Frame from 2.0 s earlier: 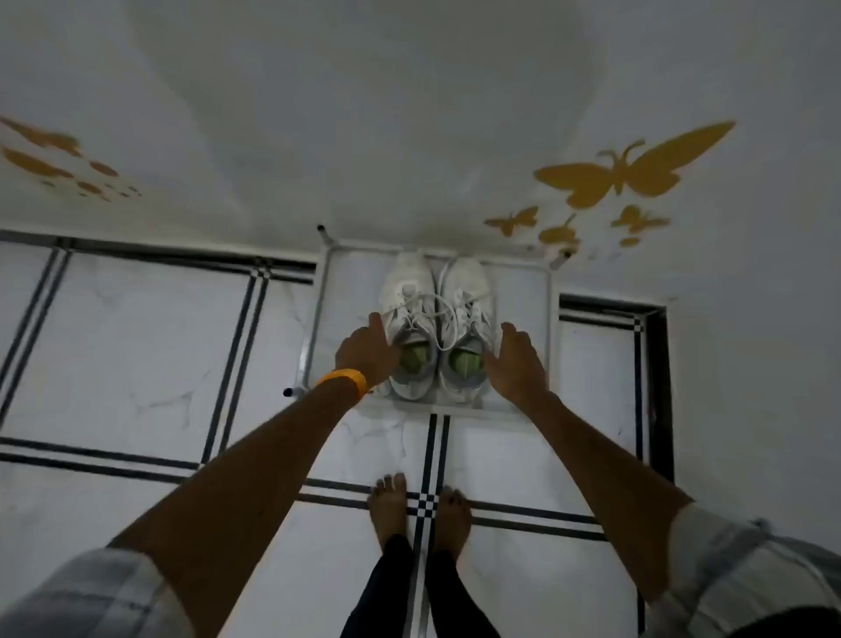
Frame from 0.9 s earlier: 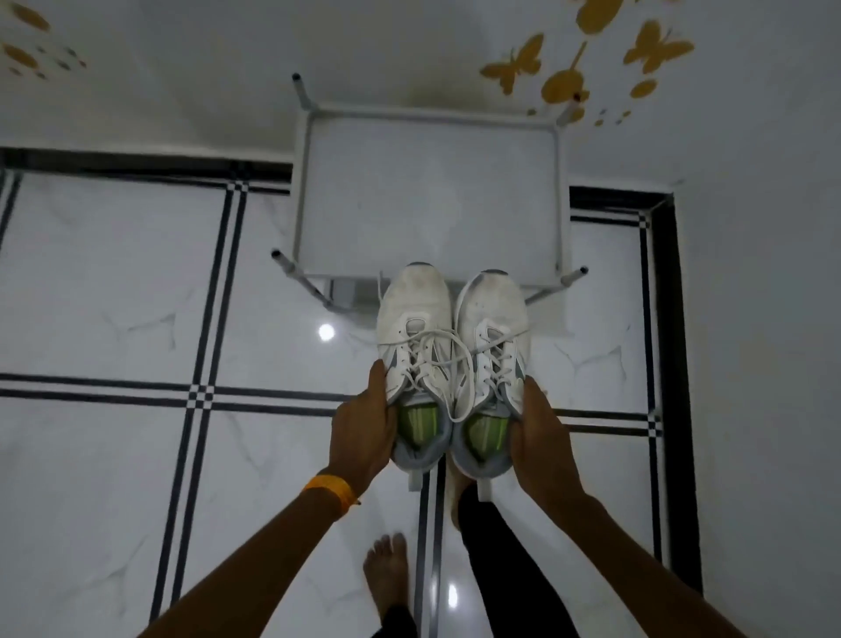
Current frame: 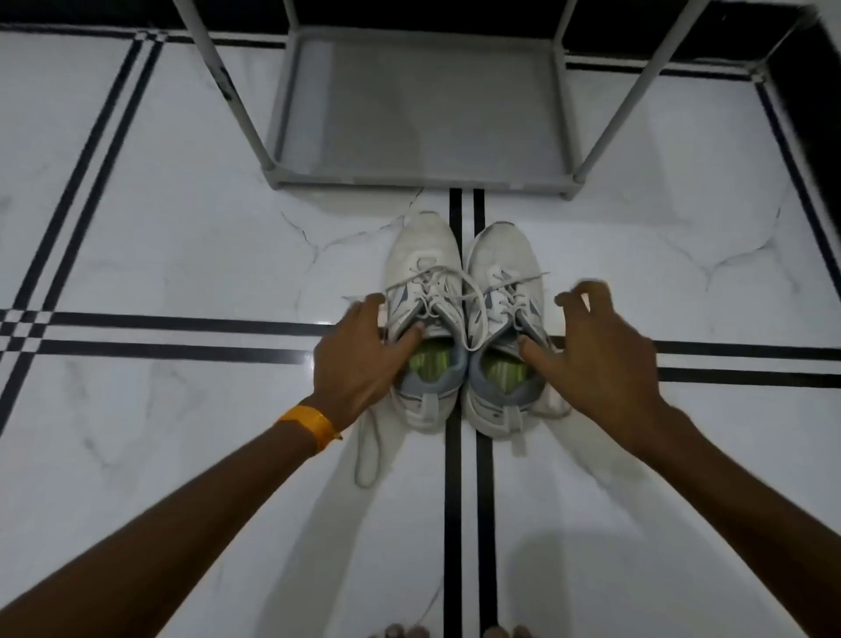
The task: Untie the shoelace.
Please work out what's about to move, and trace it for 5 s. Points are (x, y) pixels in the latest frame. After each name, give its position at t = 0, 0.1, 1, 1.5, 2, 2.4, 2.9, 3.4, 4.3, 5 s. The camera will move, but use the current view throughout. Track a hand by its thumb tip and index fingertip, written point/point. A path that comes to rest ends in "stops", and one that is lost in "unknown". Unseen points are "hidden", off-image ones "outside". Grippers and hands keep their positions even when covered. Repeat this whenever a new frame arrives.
white sneaker with green insole: (424, 320) (426, 328) (426, 342) (427, 344) (424, 376) (429, 366) (429, 384) (431, 376) (433, 374) (426, 335)
white sneaker with green insole: (503, 328) (501, 338) (516, 359) stops
left hand: (417, 319)/(392, 308) (414, 307)/(393, 292) (413, 316)/(387, 336) (418, 319)/(380, 333) (418, 237)/(401, 261) (465, 192)/(438, 214) (459, 193)/(457, 198) (425, 167)/(438, 155) (462, 135)/(464, 181) (249, 307)/(248, 302)
right hand: (522, 339)/(555, 313) (479, 344)/(494, 309) (449, 328)/(485, 342) (446, 327)/(479, 343) (543, 198)/(575, 219) (506, 154)/(513, 75) (481, 156)/(515, 189) outside (457, 191)/(479, 201) (640, 281)/(652, 301)

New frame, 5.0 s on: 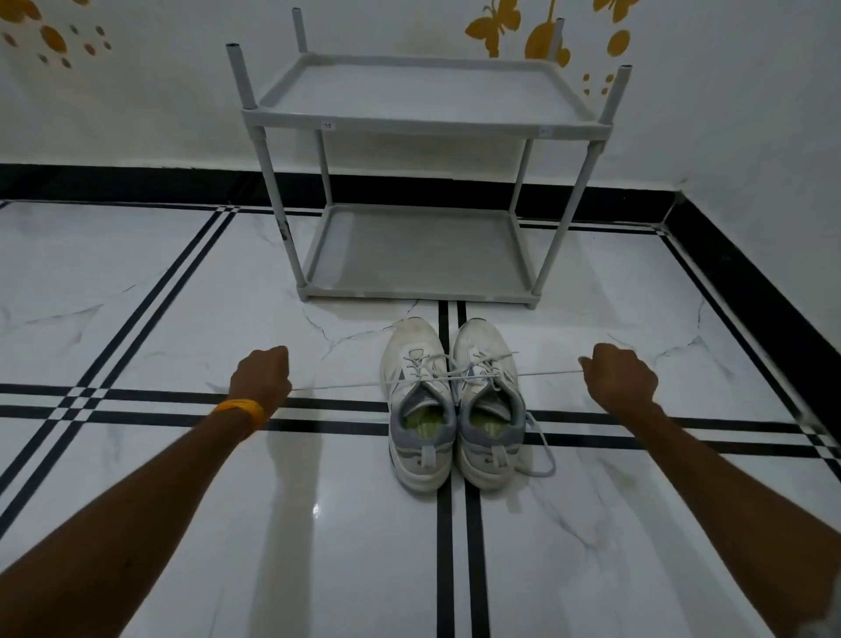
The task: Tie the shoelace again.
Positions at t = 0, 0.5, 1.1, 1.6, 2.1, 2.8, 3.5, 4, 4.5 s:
left hand: (276, 378)/(276, 374) (407, 385)/(404, 386) (389, 392)/(388, 395) (396, 347)/(415, 352) (416, 347)/(420, 344) (430, 358)/(424, 358) (429, 352)/(417, 359) (424, 362)/(430, 356) (414, 370)/(412, 376)
right hand: (586, 356)/(600, 373) (442, 394)/(443, 394) (467, 392)/(466, 402) (434, 358)/(418, 351) (421, 356)/(433, 357) (430, 370)/(433, 359) (433, 363)/(438, 347) (434, 372)/(433, 371) (434, 361)/(440, 341)

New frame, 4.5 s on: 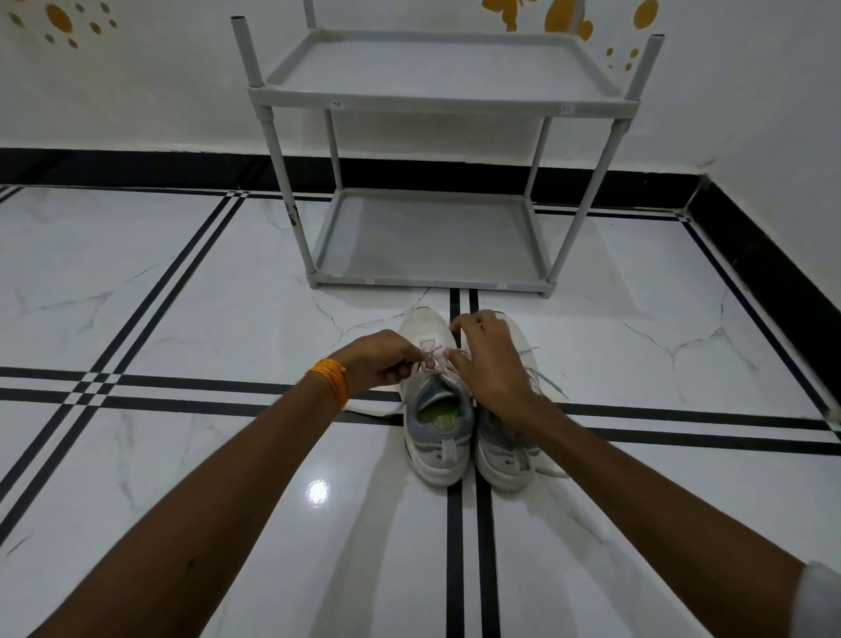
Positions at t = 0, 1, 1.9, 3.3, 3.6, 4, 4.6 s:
white sneaker with green insole: (434, 393) (433, 392) (434, 395) (412, 400) stops
left hand: (425, 360)/(423, 366) (375, 384)/(377, 381) (374, 359)/(361, 331) (380, 392)/(378, 374) (473, 376)/(486, 357) (493, 388)/(490, 378) (485, 390)/(459, 390)
right hand: (446, 351)/(452, 330) (498, 379)/(501, 373) (474, 358)/(475, 327) (446, 393)/(452, 409) (530, 389)/(531, 374) (526, 397)/(537, 409) (500, 395)/(536, 405)

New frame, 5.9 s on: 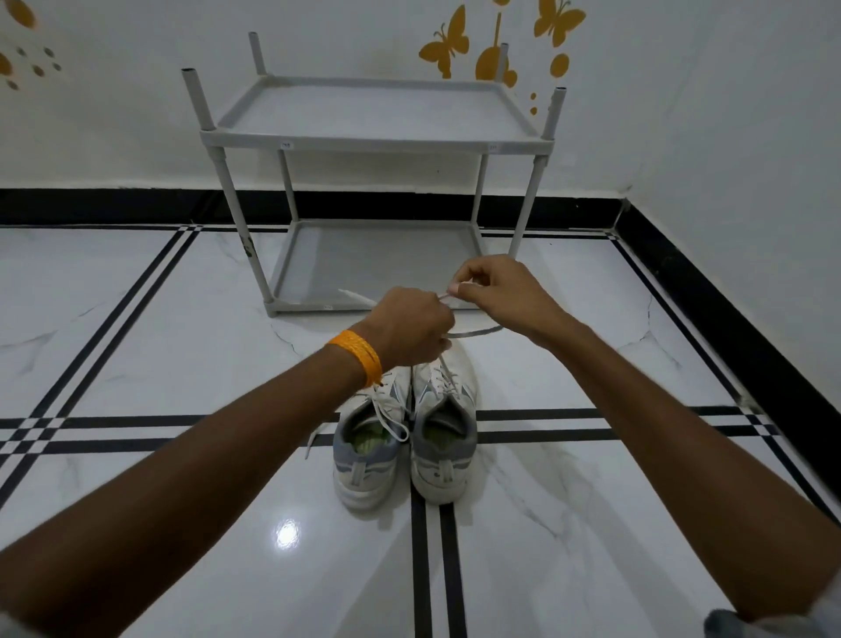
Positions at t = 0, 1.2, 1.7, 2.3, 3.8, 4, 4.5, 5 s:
left hand: (457, 331)/(441, 321) (428, 311)/(437, 292) (455, 325)/(441, 327) (379, 332)/(379, 330) (411, 402)/(411, 397) (414, 399)/(410, 395) (415, 405)/(414, 403) (433, 363)/(444, 369)
right hand: (451, 283)/(453, 294) (457, 243)/(446, 250) (465, 313)/(460, 318) (501, 331)/(521, 335) (494, 415)/(483, 396) (488, 413)/(488, 411) (446, 385)/(444, 377) (447, 391)/(448, 373)

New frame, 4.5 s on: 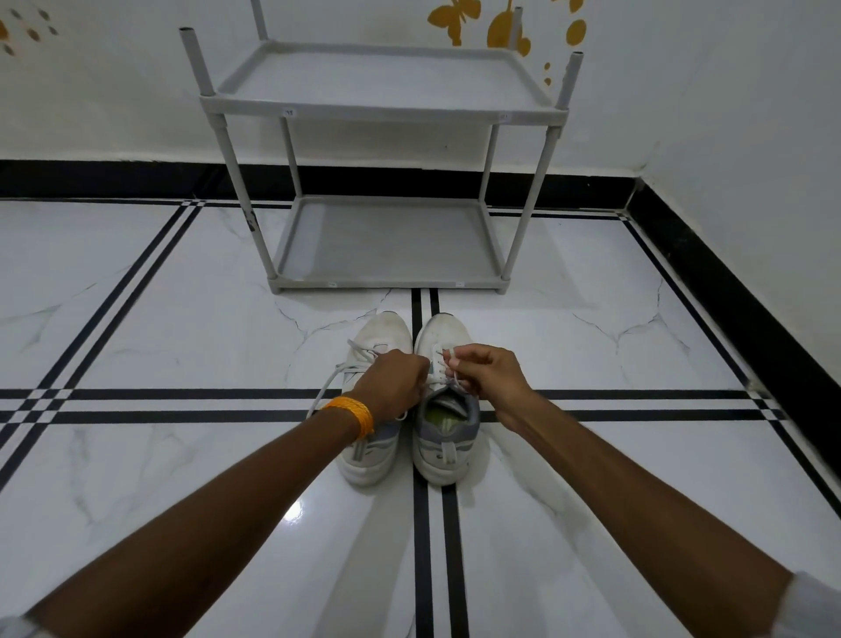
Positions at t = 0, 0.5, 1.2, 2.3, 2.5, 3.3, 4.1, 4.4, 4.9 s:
left hand: (418, 383)/(417, 381) (437, 340)/(448, 347) (456, 361)/(454, 351) (452, 367)/(447, 359) (449, 362)/(449, 358) (449, 357)/(450, 372) (418, 363)/(416, 366) (419, 378)/(416, 372) (396, 364)/(408, 350)
right hand: (450, 363)/(448, 355) (451, 369)/(452, 351) (445, 382)/(444, 353) (457, 364)/(449, 361) (453, 372)/(453, 359) (449, 366)/(460, 369) (499, 392)/(510, 407) (493, 391)/(502, 406) (502, 385)/(518, 408)

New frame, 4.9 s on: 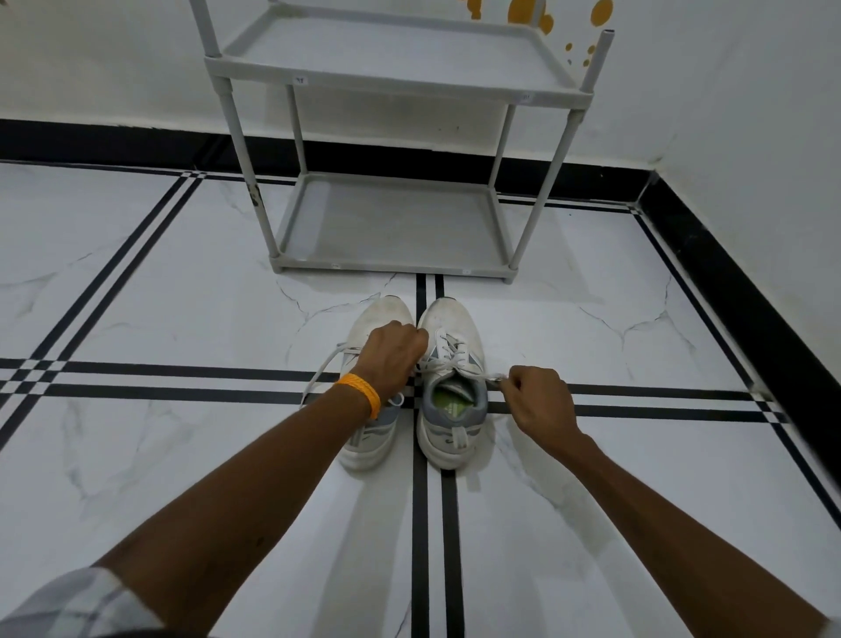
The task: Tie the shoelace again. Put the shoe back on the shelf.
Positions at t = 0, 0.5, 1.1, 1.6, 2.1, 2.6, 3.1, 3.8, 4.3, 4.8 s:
white sneaker with green insole: (374, 381) (374, 381) (374, 381) (374, 381) (374, 381) (368, 383) (388, 365) (387, 157) outside (370, 8)
white sneaker with green insole: (451, 380) (451, 381) (450, 384) (453, 385) (454, 385) (454, 385) (452, 367) (516, 111) outside outside
left hand: (400, 350)/(412, 336) (396, 349)/(405, 340) (448, 366)/(458, 348) (415, 371)/(418, 362) (412, 368)/(412, 363) (374, 358)/(382, 334) (367, 364)/(362, 355) (349, 123)/(344, 90) outside outside
right hand: (507, 377)/(523, 400) (512, 386)/(524, 402) (453, 379)/(471, 379) (477, 382)/(482, 372) (488, 391)/(493, 387) (465, 388)/(482, 373) (476, 379)/(480, 380) (571, 151)/(552, 142) outside outside

